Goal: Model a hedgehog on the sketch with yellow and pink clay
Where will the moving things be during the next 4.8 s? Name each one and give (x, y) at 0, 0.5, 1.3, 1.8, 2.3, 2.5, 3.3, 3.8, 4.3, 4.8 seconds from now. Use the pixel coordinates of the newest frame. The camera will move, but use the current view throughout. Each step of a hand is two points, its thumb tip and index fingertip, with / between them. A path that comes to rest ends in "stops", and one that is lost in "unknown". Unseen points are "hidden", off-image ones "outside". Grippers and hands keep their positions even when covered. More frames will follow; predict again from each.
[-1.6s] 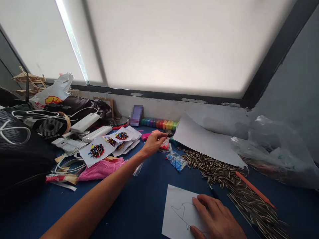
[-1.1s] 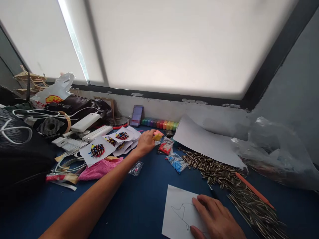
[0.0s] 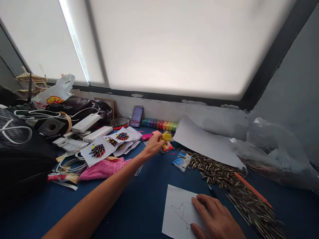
yellow clay packet: (167, 137) (163, 139) (180, 151) (192, 184) (190, 179) (190, 185) (188, 184) (190, 187) (190, 191) (191, 193)
bright pink clay packet: (147, 137) (151, 136) (160, 141) stops
left hand: (164, 142)/(167, 141) (163, 142)/(161, 137) (178, 152)/(181, 149) (201, 179)/(198, 186) (199, 183)/(195, 183) (198, 187)/(198, 191) (199, 184)/(197, 189) (201, 188)/(194, 192) (203, 193)/(192, 196) (199, 198)/(194, 200)
right hand: (194, 220)/(192, 199) (194, 220)/(192, 199) (193, 218)/(192, 198) (206, 198)/(202, 197) (200, 181)/(202, 196) (201, 187)/(202, 203) (210, 188)/(214, 206) (202, 196)/(198, 205) (198, 201)/(199, 211) (198, 202)/(204, 215)

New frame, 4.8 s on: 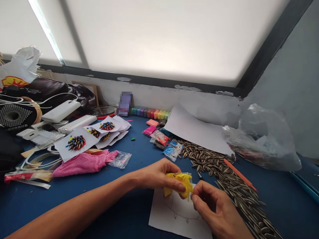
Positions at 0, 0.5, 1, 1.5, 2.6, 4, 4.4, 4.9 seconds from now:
yellow clay packet: (180, 185) (178, 186) (179, 184) (180, 183) (180, 190) (179, 190) (180, 189) (165, 160)
small piece of yellow clay: hidden hidden hidden hidden hidden hidden (193, 193) (203, 187)
left hand: (189, 190)/(184, 190) (191, 187)/(185, 192) (191, 186)/(184, 189) (191, 190)/(186, 186) (197, 187)/(185, 196) (198, 192)/(187, 195) (198, 193)/(185, 193) (174, 155)/(173, 150)
right hand: (188, 193)/(193, 204) (186, 192)/(187, 205) (191, 192)/(195, 204) (191, 190)/(191, 202) (191, 195)/(185, 190) (193, 191)/(186, 192) (194, 192)/(191, 199) (204, 186)/(196, 180)

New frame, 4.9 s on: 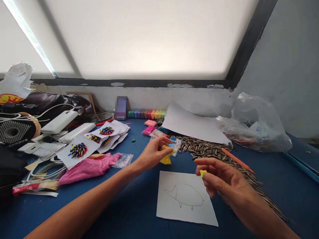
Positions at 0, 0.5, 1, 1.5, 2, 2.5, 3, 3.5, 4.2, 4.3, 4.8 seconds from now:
yellow clay packet: (166, 155) (161, 149) stops
small piece of yellow clay: (203, 173) (200, 174) (194, 181) (189, 188) (186, 190) (183, 192) stops
paper with hedgehog sketch: (186, 197) (186, 197) (188, 197) (191, 194) stops
left hand: (174, 149)/(172, 145) (178, 164)/(179, 162) (174, 173)/(174, 175) (180, 173)/(180, 174) (180, 172)/(180, 174) (180, 172)/(180, 174) (182, 171)/(182, 174) stops
right hand: (203, 172)/(196, 168) (194, 171)/(194, 179) (194, 177)/(190, 180) (191, 187)/(188, 193) (186, 186)/(185, 195) (191, 196)/(181, 193) (188, 198)/(180, 188) (192, 198)/(182, 191) (190, 207)/(181, 199) (192, 205)/(182, 197) (188, 206)/(179, 193)

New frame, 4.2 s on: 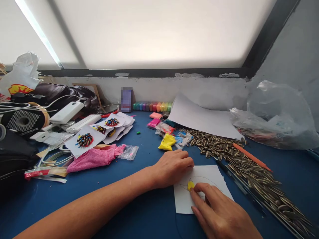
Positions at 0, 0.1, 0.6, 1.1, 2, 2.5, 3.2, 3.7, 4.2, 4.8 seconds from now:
right hand: (199, 203)/(189, 194) (201, 201)/(190, 192) (196, 201)/(186, 188) (197, 201)/(188, 187) (194, 202)/(184, 187) (198, 194)/(188, 182) (199, 196)/(191, 187) (198, 194)/(189, 183) (201, 193)/(194, 183) (198, 206)/(190, 192)

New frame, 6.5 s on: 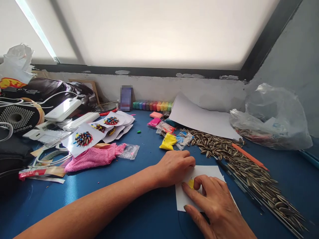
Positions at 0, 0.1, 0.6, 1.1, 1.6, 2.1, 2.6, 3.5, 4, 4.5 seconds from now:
paper with hedgehog sketch: (202, 188) (202, 188) (202, 188) (202, 188) (202, 188) (201, 186) (198, 181) (199, 183) (199, 184) (199, 188)
left hand: (190, 165)/(190, 168) (190, 165)/(190, 168) (190, 165)/(190, 168) (190, 165)/(190, 168) (188, 164)/(194, 163) (188, 165)/(194, 164) (185, 164)/(190, 163) (187, 165)/(195, 161) (188, 166)/(196, 160) (191, 168)/(197, 165)
right hand: (188, 203)/(182, 189) (189, 204)/(182, 186) (198, 198)/(188, 186) (196, 196)/(186, 186) (195, 198)/(186, 187) (196, 197)/(185, 188) (204, 189)/(195, 179) (198, 198)/(188, 189) (199, 197)/(189, 189) (202, 193)/(194, 193)

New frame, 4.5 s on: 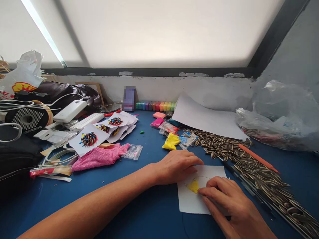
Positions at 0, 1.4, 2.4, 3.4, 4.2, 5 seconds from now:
left hand: (195, 169)/(201, 166) (185, 211)/(208, 178) (184, 210)/(209, 180) (184, 209)/(209, 177) (184, 212)/(210, 179) (186, 213)/(208, 174)
right hand: (207, 196)/(198, 195) (201, 203)/(190, 188) (192, 199)/(185, 188) (198, 200)/(189, 190) (195, 197)/(186, 189) (207, 189)/(202, 196)

